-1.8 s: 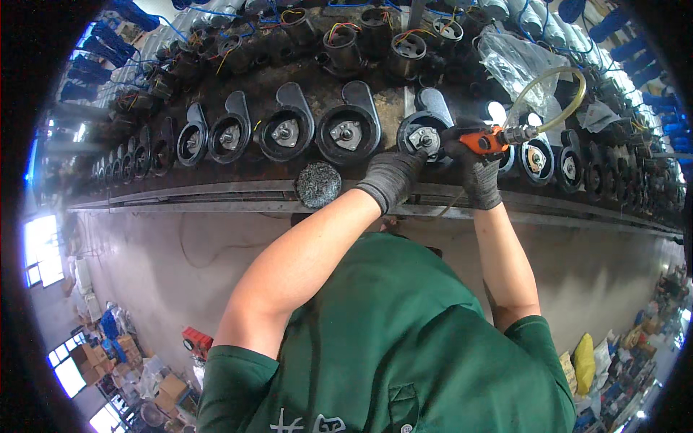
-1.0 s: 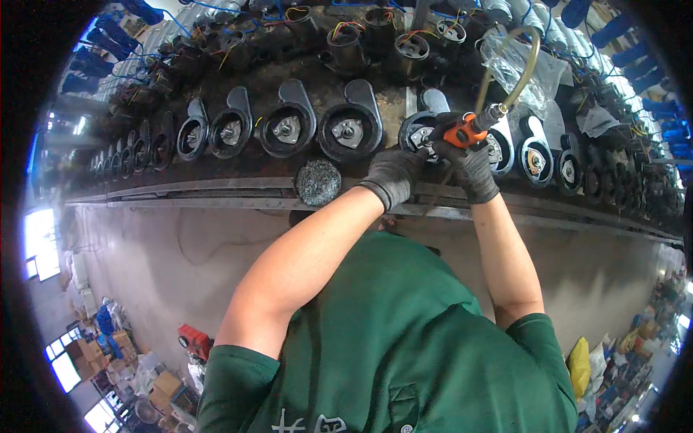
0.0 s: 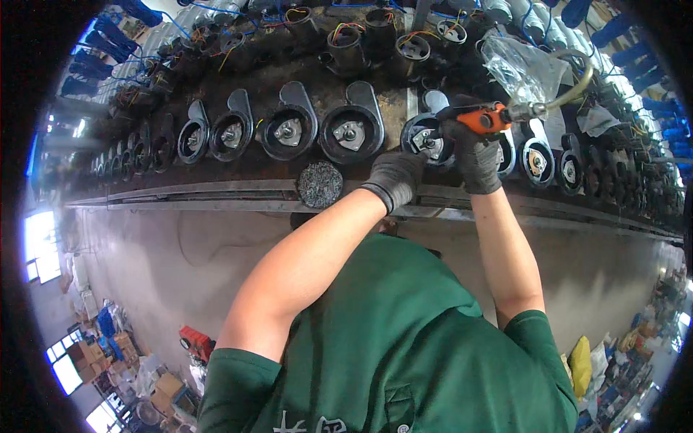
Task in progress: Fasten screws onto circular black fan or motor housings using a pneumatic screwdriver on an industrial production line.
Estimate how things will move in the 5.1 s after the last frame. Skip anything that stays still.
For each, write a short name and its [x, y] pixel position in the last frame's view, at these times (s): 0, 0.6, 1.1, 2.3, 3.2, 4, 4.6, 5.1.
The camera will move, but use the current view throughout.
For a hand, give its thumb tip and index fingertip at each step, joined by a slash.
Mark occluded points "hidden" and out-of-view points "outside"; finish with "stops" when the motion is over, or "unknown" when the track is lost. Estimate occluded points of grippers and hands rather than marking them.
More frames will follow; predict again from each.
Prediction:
orange pneumatic screwdriver: [481, 119] [460, 115] [447, 107] [446, 106] [498, 251] [505, 226] [505, 237] [500, 237]
left hand: [418, 174]/[424, 159] [425, 172]/[420, 161] [432, 176]/[420, 164] [426, 171]/[419, 158] [306, 166]/[310, 155] [325, 180]/[318, 171] [314, 193]/[313, 187] [352, 195]/[347, 183]
right hand: [450, 126]/[457, 103] [428, 125]/[436, 100] [417, 124]/[424, 100] [413, 123]/[426, 93] [498, 242]/[496, 241] [505, 218]/[501, 203] [494, 226]/[493, 220] [500, 228]/[500, 222]

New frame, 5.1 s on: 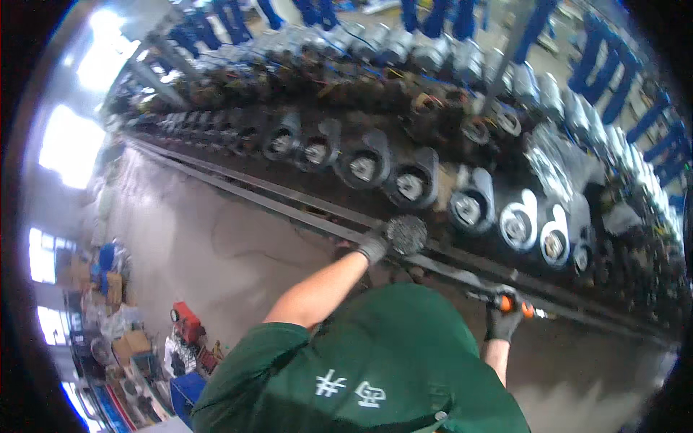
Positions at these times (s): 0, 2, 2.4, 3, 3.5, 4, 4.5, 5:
orange pneumatic screwdriver: [509, 305] [528, 325] [565, 312] [588, 282] [583, 277] [579, 281] [581, 284] [580, 277]
left hand: [391, 242]/[390, 231] [423, 233]/[431, 231] [409, 228]/[408, 225] [521, 259]/[519, 256] [529, 253]/[525, 250] [517, 229]/[524, 224] [503, 229]/[518, 221] [502, 233]/[510, 220]
right hand: [510, 297]/[512, 292] [529, 320]/[538, 308] [563, 308]/[569, 290] [586, 282]/[591, 260] [583, 274]/[583, 253] [578, 275]/[582, 266] [581, 278]/[586, 268] [578, 272]/[583, 260]

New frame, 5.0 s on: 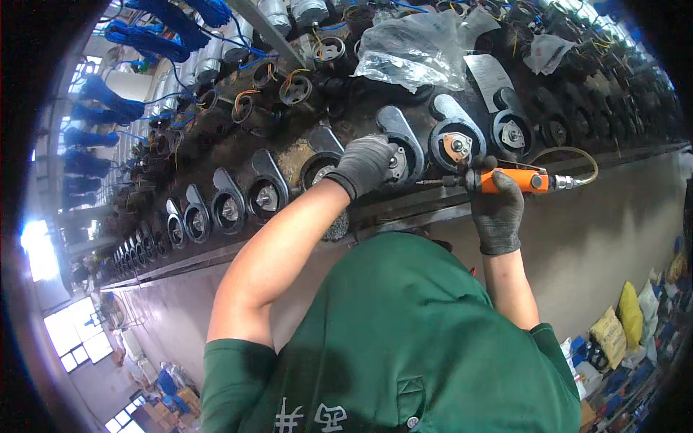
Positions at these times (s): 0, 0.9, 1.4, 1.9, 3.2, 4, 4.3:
orange pneumatic screwdriver: [508, 181] [484, 157] [469, 155] [467, 155] [427, 150] [499, 176] [490, 175]
left hand: [389, 172]/[391, 151] [390, 167]/[387, 155] [392, 167]/[390, 152] [392, 166]/[389, 152] [393, 158]/[395, 151] [379, 183]/[384, 168] [379, 195]/[384, 186]
right hand: [499, 178]/[503, 154] [465, 157]/[460, 138] [445, 158]/[446, 135] [442, 157]/[444, 137] [400, 167]/[396, 150] [485, 180]/[487, 141] [477, 179]/[475, 144]

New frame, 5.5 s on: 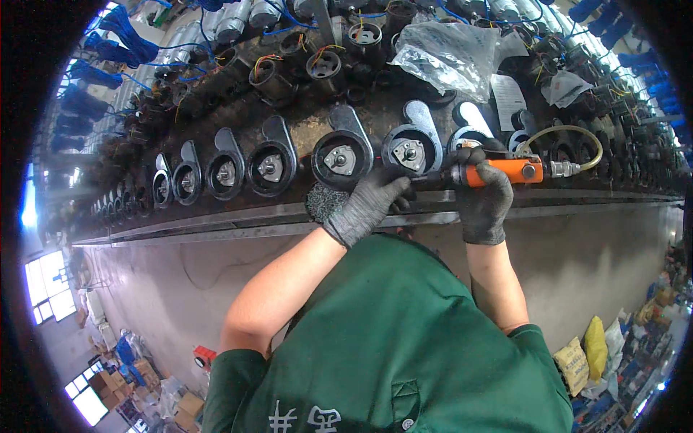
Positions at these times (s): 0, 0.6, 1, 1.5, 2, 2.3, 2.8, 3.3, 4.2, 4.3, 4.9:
orange pneumatic screwdriver: [499, 172] [481, 136] [446, 117] [450, 114] [459, 108] [498, 139] [490, 153] [486, 144] [417, 125] stops
left hand: [408, 178]/[412, 176] [407, 142]/[391, 131] [401, 139]/[395, 131] [403, 137]/[396, 130] [376, 156]/[382, 141] [376, 168]/[379, 160] [391, 175]/[397, 164] [397, 174]/[393, 160] [418, 182]/[417, 178] [420, 178]/[417, 174] [423, 179]/[420, 173]
right hand: [484, 171]/[485, 144] [455, 133]/[463, 118] [417, 133]/[423, 103] [417, 127]/[425, 103] [429, 120]/[436, 98] [474, 140]/[475, 110] [474, 153]/[471, 123] [471, 146]/[463, 125] [391, 150]/[390, 122] [388, 149]/[390, 121] [392, 139]/[395, 118]

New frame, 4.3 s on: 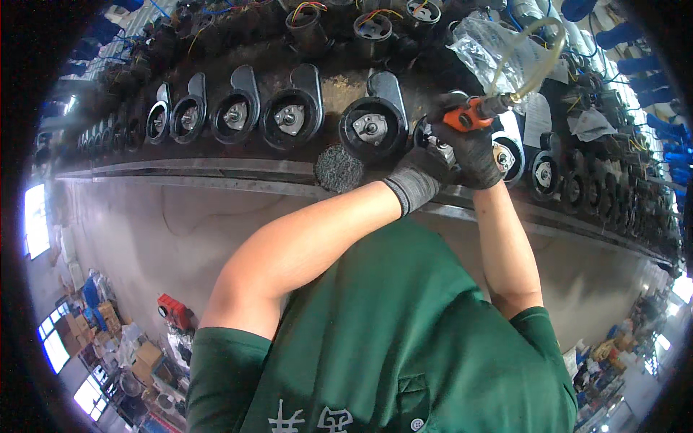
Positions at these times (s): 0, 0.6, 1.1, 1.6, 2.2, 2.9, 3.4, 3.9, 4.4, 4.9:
orange pneumatic screwdriver: [467, 116] [467, 114] [466, 110] [513, 126] [499, 120] [493, 115] [493, 112] [512, 143] [494, 148] [480, 136]
left hand: [444, 168]/[440, 163] [445, 170]/[442, 163] [449, 165]/[445, 153] [444, 156]/[441, 148] [439, 156]/[443, 139] [437, 161]/[439, 144] [440, 156]/[438, 138] [424, 161]/[429, 156] [430, 158]/[433, 153] [431, 161]/[430, 158]
right hand: [431, 131]/[441, 104] [435, 122]/[444, 103] [433, 122]/[444, 94] [483, 119]/[497, 102] [469, 128]/[476, 104] [461, 126]/[470, 102] [462, 123]/[472, 99] [474, 146]/[486, 120] [462, 152]/[468, 132] [451, 139]/[458, 127]

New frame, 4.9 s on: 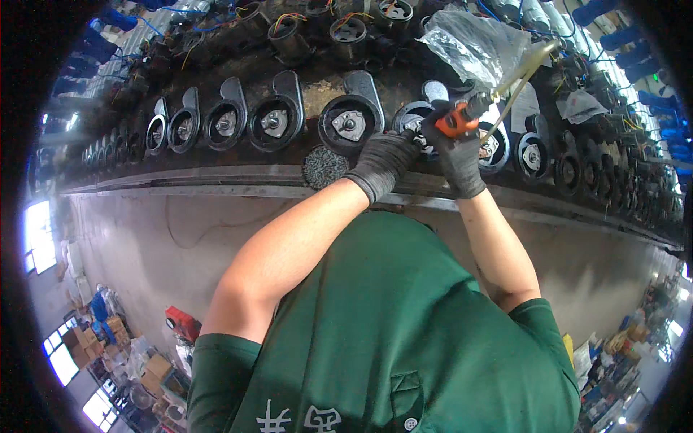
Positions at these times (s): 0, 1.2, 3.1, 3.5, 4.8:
orange pneumatic screwdriver: [456, 121] [453, 124] [527, 153] [529, 157] [564, 216]
left hand: [411, 152]/[412, 149] [408, 151]/[409, 149] [313, 169]/[312, 159] [309, 168]/[316, 164] [477, 187]/[478, 182]
right hand: [427, 127]/[433, 115] [422, 139]/[430, 115] [516, 153]/[516, 147] [518, 156]/[520, 148] [558, 215]/[563, 186]

